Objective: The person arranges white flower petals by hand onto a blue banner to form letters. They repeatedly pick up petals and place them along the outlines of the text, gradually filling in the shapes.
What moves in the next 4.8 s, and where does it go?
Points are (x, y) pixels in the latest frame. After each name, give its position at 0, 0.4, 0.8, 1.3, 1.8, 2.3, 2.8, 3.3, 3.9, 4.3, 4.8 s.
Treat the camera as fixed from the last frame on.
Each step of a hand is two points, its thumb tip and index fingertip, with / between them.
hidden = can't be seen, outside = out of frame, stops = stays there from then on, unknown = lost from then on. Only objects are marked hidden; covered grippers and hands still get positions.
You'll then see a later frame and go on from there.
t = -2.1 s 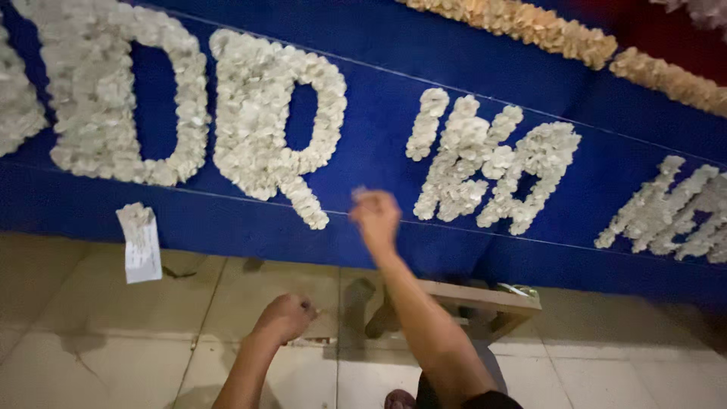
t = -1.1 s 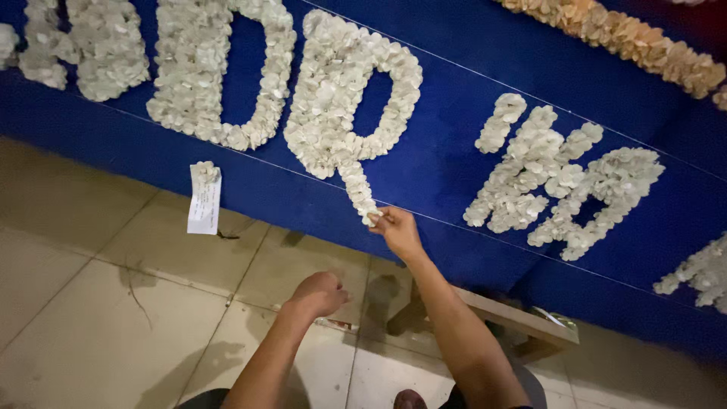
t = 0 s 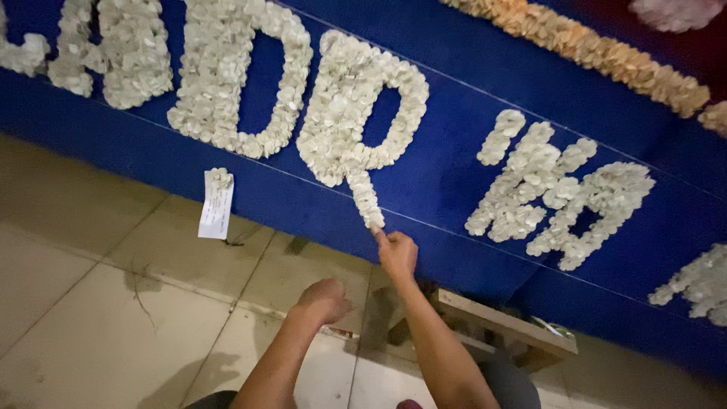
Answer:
white flower petal piece: (491, 155) (491, 155) (502, 158) (386, 246) (382, 227) (389, 227) stops
white flower petal piece: (499, 140) (499, 140) (499, 140) (499, 140) (499, 140) (499, 140) (504, 147) (397, 249) (394, 232) stops
left hand: (351, 305)/(340, 303) (348, 311)/(333, 311) (342, 315)/(329, 315) (345, 312)/(331, 309) (343, 313)/(332, 309) (339, 316)/(330, 314) (337, 316)/(325, 313) (346, 317)/(333, 312) (346, 316)/(333, 311) (343, 316)/(331, 313) (341, 317)/(325, 313)
right hand: (373, 225)/(382, 241) (420, 200)/(415, 214) (492, 160)/(484, 165) (387, 246)/(386, 242) (381, 223)/(386, 220) (405, 224)/(411, 228) (500, 148)/(494, 157) (397, 246)/(393, 244) (392, 228)/(404, 228) (433, 206)/(439, 214) (516, 129)/(513, 137)

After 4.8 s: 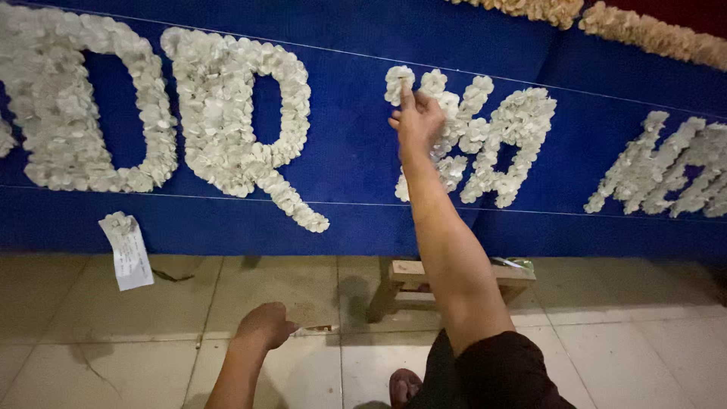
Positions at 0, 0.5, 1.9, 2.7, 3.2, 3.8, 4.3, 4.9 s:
white flower petal piece: (398, 91) (391, 124) (302, 295) (305, 271) (337, 233) (327, 227) stops
white flower petal piece: (400, 76) (398, 109) (339, 247) (324, 273) (350, 231) (338, 224) (344, 224) (341, 240)
left hand: (293, 327)/(277, 328) (310, 281)/(304, 281) (294, 292)/(298, 273) (299, 273)/(295, 262) (299, 275)/(298, 268) (306, 289)/(306, 280) (308, 288)/(306, 285) (304, 298)/(304, 293)
right hand: (405, 86)/(409, 94) (397, 115)/(399, 116) (339, 247)/(336, 243) (312, 274)/(311, 258) (345, 231)/(338, 229) (325, 224)/(331, 222) (335, 228)/(342, 224) (345, 237)/(341, 234)

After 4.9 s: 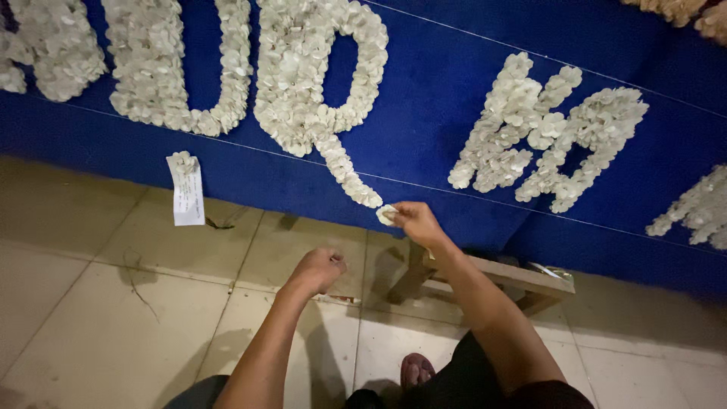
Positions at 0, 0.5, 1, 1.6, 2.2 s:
white flower petal piece: (386, 215) (380, 205) (386, 198) stops
left hand: (342, 265)/(341, 260) (344, 270)/(342, 261) (343, 280)/(337, 272) (327, 294)/(312, 297) (317, 295)/(310, 292)
right hand: (388, 214)/(384, 210) (376, 200)/(378, 200) (400, 198)/(409, 217) (410, 259)/(412, 254) (386, 188)/(401, 201)

